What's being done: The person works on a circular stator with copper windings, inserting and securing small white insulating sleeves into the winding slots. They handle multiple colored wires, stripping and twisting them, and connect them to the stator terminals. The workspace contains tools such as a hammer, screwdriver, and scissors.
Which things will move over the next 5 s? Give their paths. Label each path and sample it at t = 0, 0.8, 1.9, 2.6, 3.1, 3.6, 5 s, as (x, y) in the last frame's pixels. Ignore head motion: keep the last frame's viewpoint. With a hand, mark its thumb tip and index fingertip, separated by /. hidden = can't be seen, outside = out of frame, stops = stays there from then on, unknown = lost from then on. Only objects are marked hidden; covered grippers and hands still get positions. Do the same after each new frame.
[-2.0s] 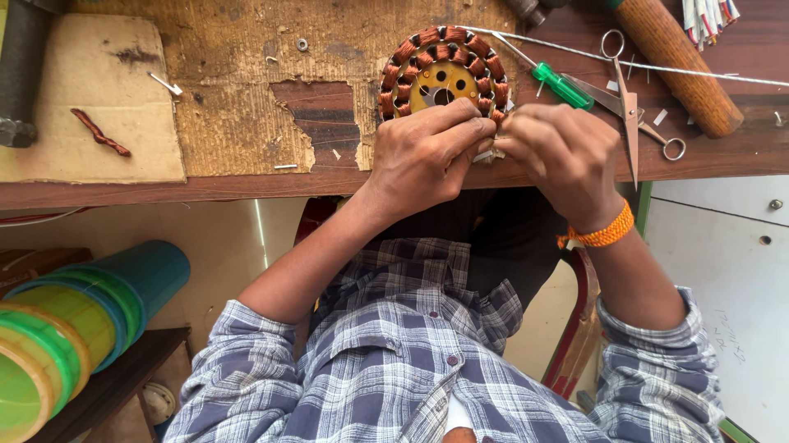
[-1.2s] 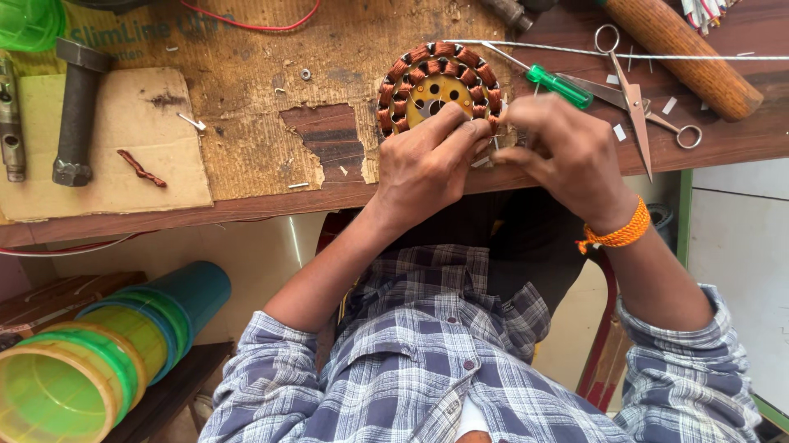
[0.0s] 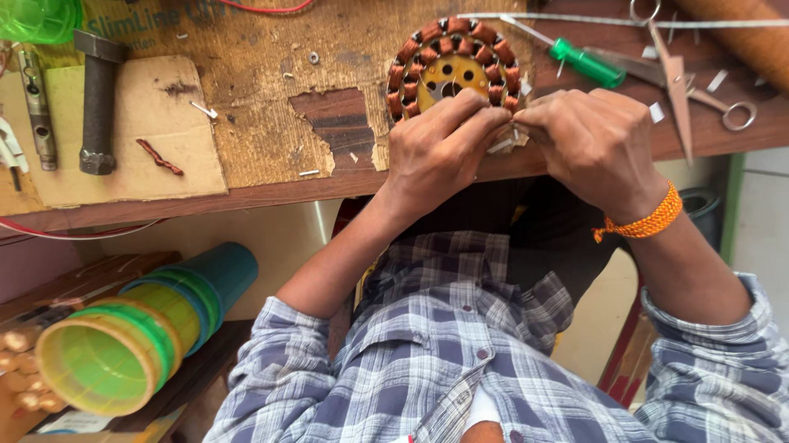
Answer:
circular stator with copper windings: (454, 82) (452, 98) (452, 98) (452, 98) (447, 99) (450, 104) (443, 91)
yellow wire: hidden hidden (426, 218) (432, 202) (430, 199) (431, 198) (488, 225)
left hand: (508, 125)/(503, 113) (406, 176)/(434, 55) unknown
right hand: (525, 120)/(527, 117) (445, 190)/(449, 159) (439, 231)/(438, 226) (454, 212)/(452, 209) (453, 210)/(452, 207) (454, 206)/(452, 204) (503, 231)/(506, 222)

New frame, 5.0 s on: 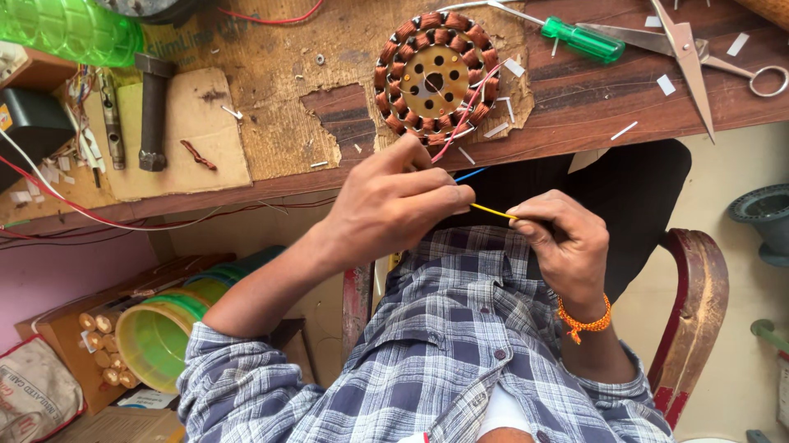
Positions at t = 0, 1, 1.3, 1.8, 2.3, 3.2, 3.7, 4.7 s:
yellow wire: (491, 210) (317, 102) (322, 157) (466, 224) (433, 180) (493, 102) (491, 105) (505, 102)
blue wire: (470, 175) (470, 175) (455, 95) (493, 125) (508, 162) hidden hidden hidden
left hand: (451, 210)/(464, 199) (322, 105)/(326, 88) (329, 160)/(331, 145) (453, 229)/(444, 227) (431, 187)/(445, 196) (484, 109)/(495, 86) (495, 114)/(495, 92) (497, 110)/(499, 95)
right hand: (510, 219)/(515, 209) (512, 133)/(517, 131) (460, 105)/(474, 80) (529, 90)/(531, 91) (545, 89)/(544, 89) (543, 100)/(545, 95) (547, 98)/(550, 97) (559, 93)/(564, 100)

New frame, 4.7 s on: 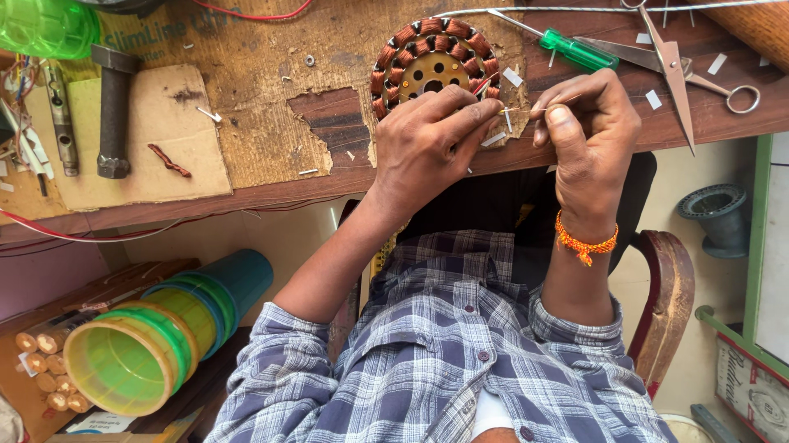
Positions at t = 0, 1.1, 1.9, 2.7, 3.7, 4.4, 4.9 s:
yellow wire: (502, 112) hidden hidden hidden hidden hidden (442, 150)
left hand: (494, 120)/(496, 105) (498, 124)/(498, 109) (494, 128)/(498, 113) (487, 132)/(495, 117) (487, 137)/(494, 121) (485, 125)/(487, 110) (480, 129)/(483, 117)
right hand: (554, 104)/(558, 111) (519, 85)/(531, 81) (503, 136)/(513, 126) (504, 118)/(512, 112) (507, 129)/(519, 124) (494, 141)/(502, 130) (483, 139)/(493, 130)

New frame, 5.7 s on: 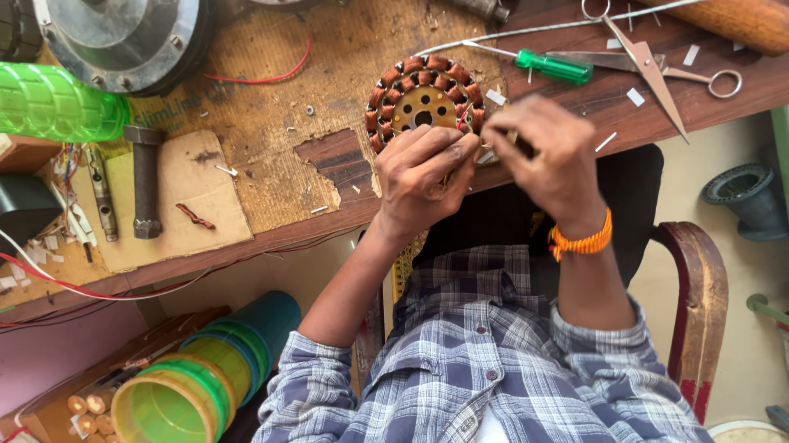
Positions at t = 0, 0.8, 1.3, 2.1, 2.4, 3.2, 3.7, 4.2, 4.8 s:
yellow wire: (445, 180) (444, 183) hidden hidden (456, 162) hidden hidden (455, 164) hidden
left hand: (476, 150)/(479, 137) (475, 153)/(478, 140) (476, 154)/(477, 139) (480, 147)/(475, 136) (476, 143)/(468, 139) (473, 144)/(463, 143) (470, 146)/(462, 146) (471, 148)/(459, 149) (469, 144)/(463, 137)
right hand: (482, 133)/(488, 126) (484, 132)/(491, 131) (484, 154)/(492, 145) (490, 134)/(494, 128) (500, 100)/(492, 111) (497, 105)/(484, 114) (489, 139)/(484, 129) (484, 141)/(482, 142) (496, 137)/(483, 135)

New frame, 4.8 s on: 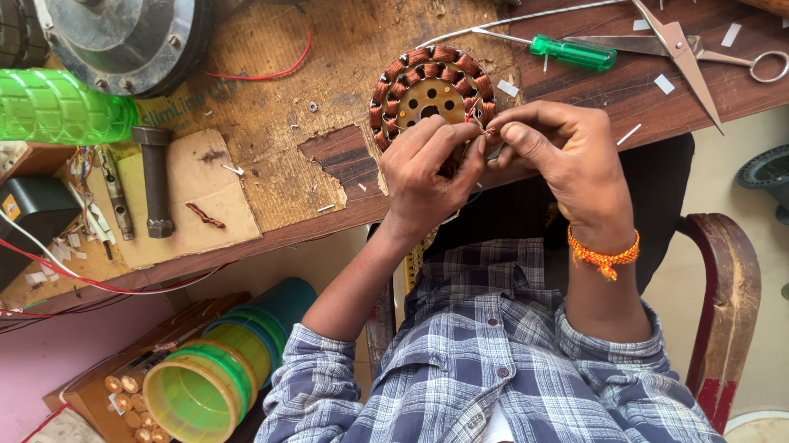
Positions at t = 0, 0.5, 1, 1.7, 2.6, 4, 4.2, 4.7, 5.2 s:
left hand: (480, 137)/(473, 131) (486, 145)/(486, 133) (487, 143)/(486, 134) (486, 143)/(485, 129) stops
right hand: (508, 129)/(495, 127) (509, 123)/(498, 130) (519, 132)/(521, 123) (498, 131)/(503, 125) (510, 141)/(508, 128) (508, 137)/(520, 112) (509, 139)/(510, 123) (512, 134)/(512, 133) (518, 136)/(503, 124)

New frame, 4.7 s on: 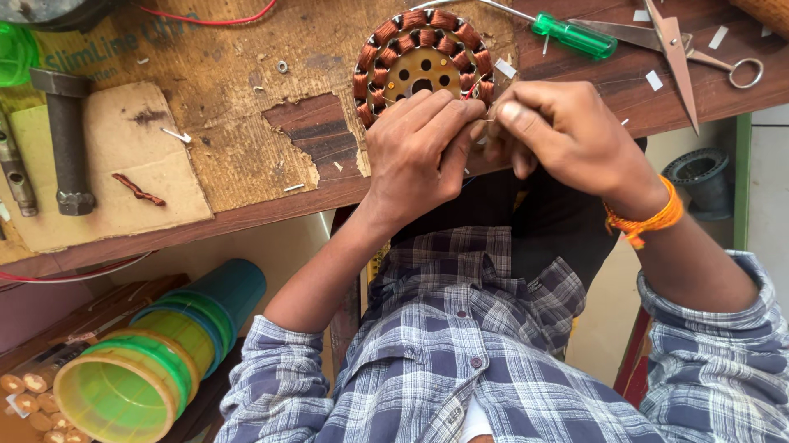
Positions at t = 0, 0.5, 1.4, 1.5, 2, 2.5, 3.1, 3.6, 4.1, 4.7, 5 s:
yellow wire: hidden hidden hidden hidden hidden hidden hidden (467, 155) (452, 140) stops
blue wire: (466, 186) (466, 186) (466, 186) (466, 186) (466, 186) (466, 186) hidden hidden hidden (457, 203) (446, 199)
left hand: (478, 125)/(478, 113) (475, 118)/(475, 108) (477, 117)/(475, 106) (478, 119)/(475, 105) (479, 117)/(475, 106) (483, 116)/(478, 107) (484, 114)/(482, 101) (463, 136)/(464, 119) (399, 165)/(408, 34) (401, 143)/(357, 23) (372, 87)/(369, 73)
right hand: (499, 118)/(498, 118) (507, 121)/(495, 107) (498, 113)/(493, 98) (493, 112)/(493, 99) (504, 123)/(503, 98) (502, 109)/(509, 111) (497, 107)/(509, 100) (489, 207)/(494, 186) (432, 182)/(415, 166) (465, 198)/(468, 196) (458, 198)/(453, 192)

